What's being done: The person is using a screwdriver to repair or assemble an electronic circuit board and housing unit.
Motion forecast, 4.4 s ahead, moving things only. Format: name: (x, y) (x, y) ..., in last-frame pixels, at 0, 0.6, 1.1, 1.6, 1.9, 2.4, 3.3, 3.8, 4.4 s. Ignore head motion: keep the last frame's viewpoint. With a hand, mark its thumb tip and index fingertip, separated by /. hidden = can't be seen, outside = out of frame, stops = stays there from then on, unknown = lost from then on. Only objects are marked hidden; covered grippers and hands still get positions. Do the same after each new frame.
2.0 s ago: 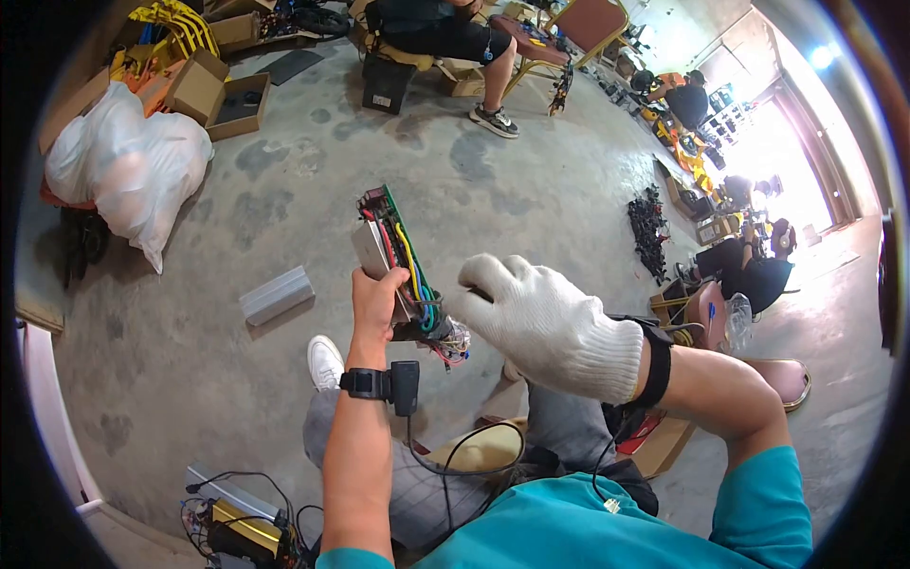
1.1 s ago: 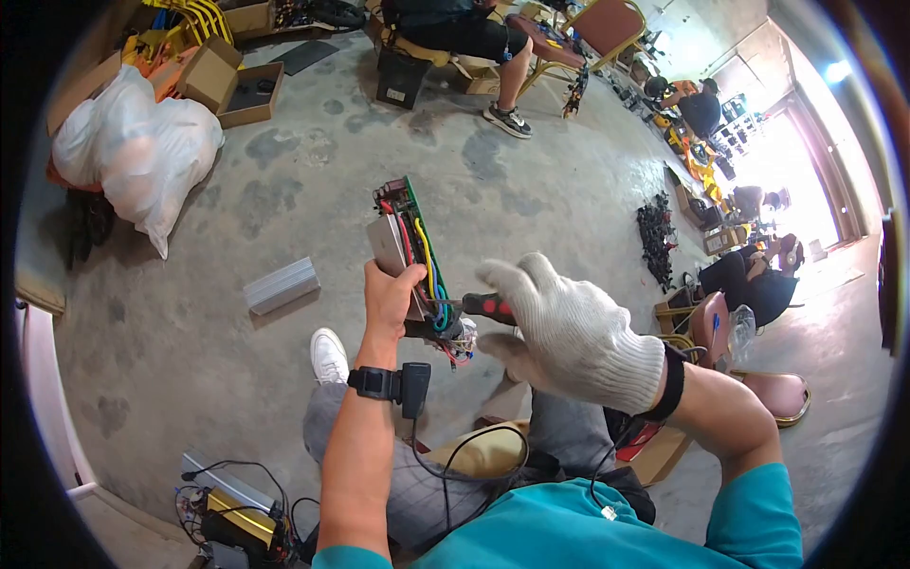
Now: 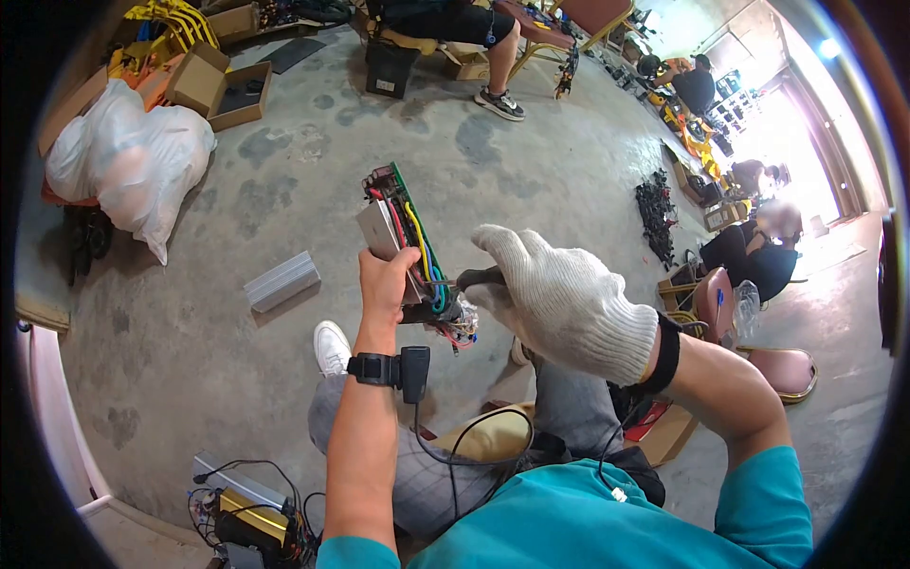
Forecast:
green circuit board with metal plate and wires: (402, 242) (401, 241) (399, 240) (401, 244) (405, 243) (401, 241) (404, 252) (414, 260) (416, 255)
screwdriver with black and red handle: (472, 279) (473, 280) (478, 274) (475, 272) (474, 271) (468, 280) (477, 270) (489, 274) (492, 269)
left hand: (410, 249)/(402, 246) (409, 249)/(399, 244) (408, 249)/(400, 243) (401, 248)/(406, 244) (401, 251)/(408, 245) (404, 254)/(403, 243) (405, 249)/(404, 255) (418, 258)/(413, 264) (423, 255)/(423, 258)
right hand: (501, 301)/(492, 258) (492, 304)/(485, 251) (502, 299)/(501, 246) (510, 290)/(495, 245) (514, 293)/(495, 247) (487, 313)/(470, 247) (520, 283)/(504, 252) (525, 279)/(522, 239) (521, 267)/(521, 229)

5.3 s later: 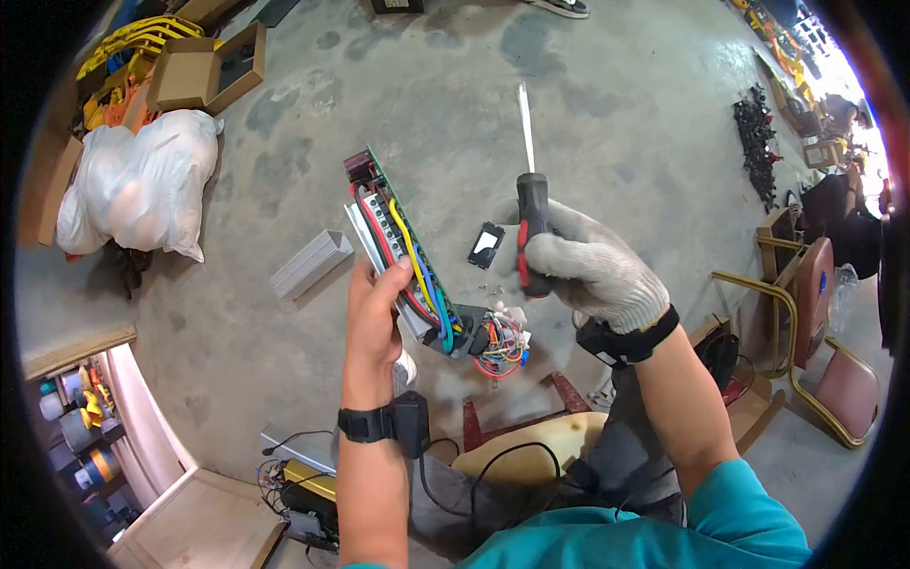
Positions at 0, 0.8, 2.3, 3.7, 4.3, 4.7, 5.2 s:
green circuit board with metal plate and wires: (401, 256) (474, 236) (506, 221) (522, 206) (529, 206) (523, 208) (507, 223)
screwdriver with black and red handle: (532, 189) (534, 211) (573, 177) (585, 167) (577, 157) (559, 133) (560, 180)
left hand: (397, 262)/(403, 246) (485, 257)/(456, 242) (456, 224)/(488, 228) (481, 237)/(481, 217) (509, 283)/(478, 210) (504, 282)/(480, 206) (466, 275)/(472, 230)
right hand: (531, 253)/(505, 233) (504, 235)/(489, 226) (548, 206)/(531, 195) (557, 175)/(543, 184) (564, 186)/(542, 188) (561, 188)/(535, 191) (536, 195)/(521, 197)

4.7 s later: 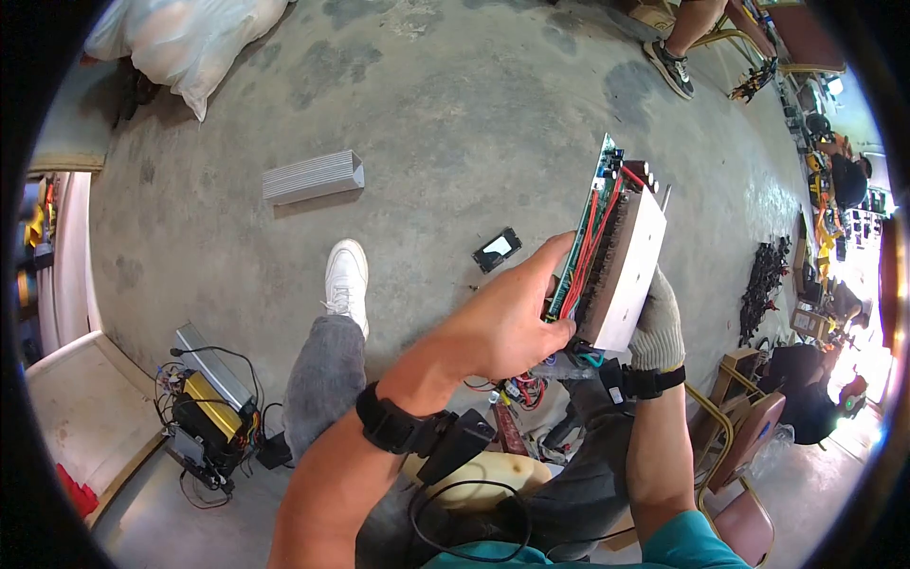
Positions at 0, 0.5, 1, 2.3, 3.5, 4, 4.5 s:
green circuit board with metal plate and wires: (609, 256) (590, 263) (589, 260) (494, 218) (520, 231) (537, 225) (563, 246)
screwdriver with black and red handle: (665, 206) (650, 249) (656, 256) (623, 261) (583, 292) (597, 288) (616, 262)
left hand: (573, 326)/(581, 234) (541, 299)/(554, 250) (541, 226)/(547, 246) (450, 159)/(474, 165) (488, 174)/(502, 187) (487, 170)/(510, 183) (530, 191)/(547, 211)
right hand: (639, 254)/(611, 241) (625, 251)/(604, 242) (639, 253)/(620, 248) (607, 280)/(578, 265) (570, 333)/(560, 313) (585, 319)/(570, 323) (602, 275)/(576, 276)

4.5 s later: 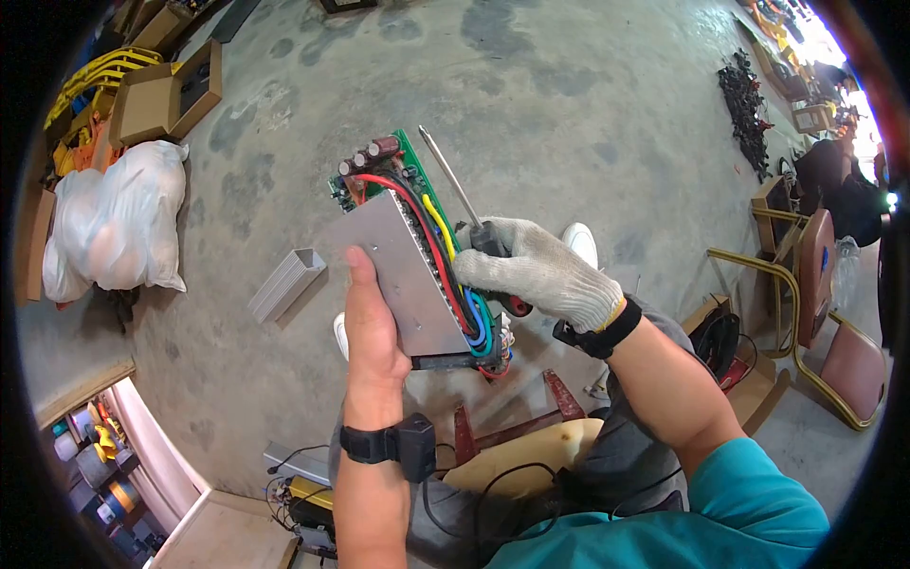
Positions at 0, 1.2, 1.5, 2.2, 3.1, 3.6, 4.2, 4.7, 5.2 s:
green circuit board with metal plate and wires: (414, 256) (416, 255) (421, 251) (460, 193) (463, 200) (466, 204) (449, 211) (451, 213) (457, 219)
screwdriver with black and red handle: (479, 232) (467, 236) (479, 235) (524, 181) (500, 178) (505, 178) (485, 184) (485, 184) (496, 195)
ribbed aluminum housing: (287, 284) (287, 284) (287, 284) (287, 284) (331, 303) (331, 295) (334, 290) (339, 291) (354, 298)
left hand: (341, 244)/(397, 229) (370, 241)/(407, 265) (373, 241)/(411, 257) (290, 311)/(280, 316) (320, 314)/(326, 281) (350, 311)/(365, 297) (374, 331)/(381, 298) (386, 316)/(387, 294) (302, 279)/(301, 299)
right hand: (455, 261)/(456, 265) (446, 285)/(450, 265) (451, 292)/(454, 255) (490, 217)/(484, 194) (462, 220)/(493, 202) (469, 226)/(498, 208) (447, 225)/(482, 212) (450, 235)/(480, 213) (461, 240)/(480, 219)

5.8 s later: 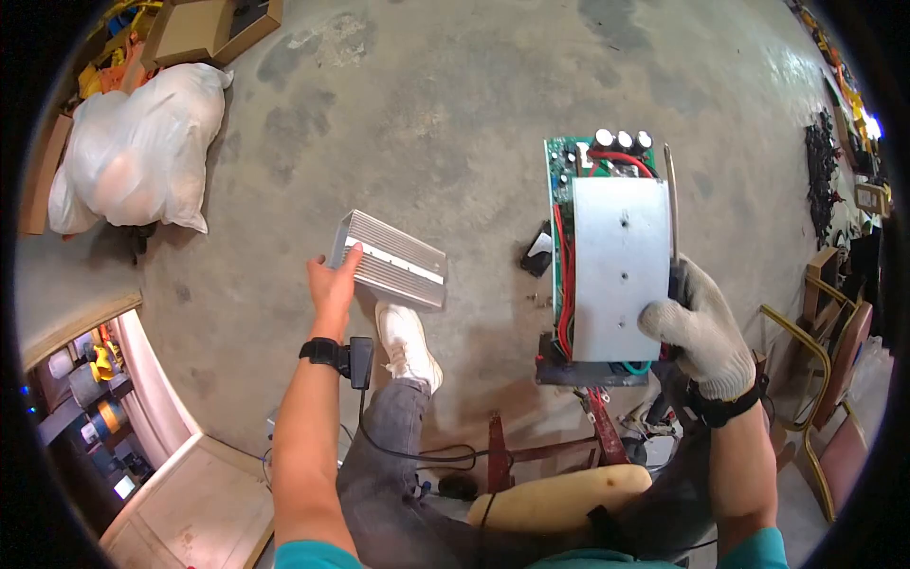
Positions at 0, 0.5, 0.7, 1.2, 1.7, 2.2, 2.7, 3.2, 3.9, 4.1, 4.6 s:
green circuit board with metal plate and wires: (611, 259) (635, 277) (653, 283) (669, 280) (634, 272) (634, 276) (664, 307) (566, 389) (517, 422) (518, 418) (518, 410)
screwdriver with black and red handle: (675, 262) (695, 289) (709, 295) (723, 294) (701, 281) (697, 288) (720, 312) (653, 368) (605, 392) (607, 387) (604, 379)
ribbed aluminum housing: (390, 260) (429, 299) (419, 299) (415, 294) (415, 294) (437, 326) (406, 273) (335, 257) (351, 246) (355, 237) (352, 230)
left hand: (353, 245)/(319, 259) (446, 316)/(404, 319) (431, 296)/(386, 316) (348, 283)/(336, 314) (390, 244)/(395, 294) (423, 315)/(425, 321) (401, 316)/(415, 303) (281, 318)/(327, 263) (304, 304)/(354, 259) (309, 307)/(353, 259) (312, 321)/(359, 264)
right hand: (651, 313)/(637, 277) (677, 333)/(651, 294) (690, 334)/(660, 300) (707, 331)/(673, 298) (674, 330)/(652, 293) (680, 337)/(658, 302) (701, 353)/(666, 310) (625, 451)/(580, 367) (589, 477)/(549, 390) (592, 472)/(550, 386) (591, 460)/(556, 392)

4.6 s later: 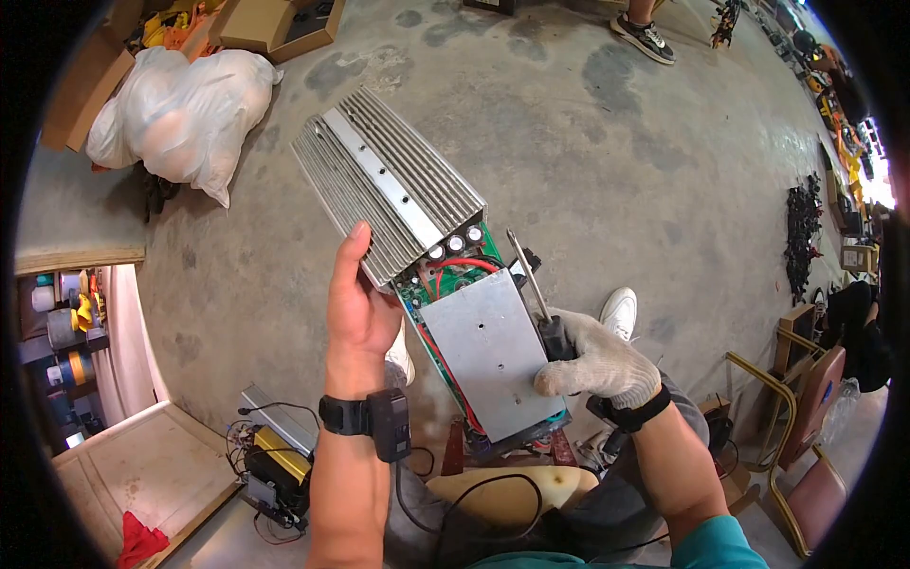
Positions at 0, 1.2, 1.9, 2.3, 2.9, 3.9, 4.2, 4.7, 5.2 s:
green circuit board with metal plate and wires: (479, 339) (486, 327) (508, 322) (512, 318) (511, 310) (499, 299) (505, 299) (509, 312) (513, 316)
screwdriver with black and red handle: (549, 321) (556, 307) (573, 272) (580, 265) (587, 273) (571, 279) (591, 268) (581, 272) (584, 273)
ribbed aluminum housing: (388, 185) (423, 182) (469, 207) (480, 223) (475, 219) (463, 218) (467, 219) (482, 221) (485, 223)
left hand: (350, 228)/(387, 207) (382, 239)/(416, 216) (429, 250)/(461, 233) (444, 252)/(465, 242) (432, 247)/(460, 236) (418, 244)/(452, 234) (422, 244)/(458, 234) (440, 255)/(467, 246) (442, 256)/(467, 248)
right hand: (536, 383)/(512, 338) (540, 365)/(523, 324) (561, 313)/(541, 294) (560, 289)/(556, 293) (569, 314)/(560, 287) (556, 312)/(555, 312) (564, 306)/(564, 285) (559, 313)/(562, 295) (564, 319)/(575, 303)

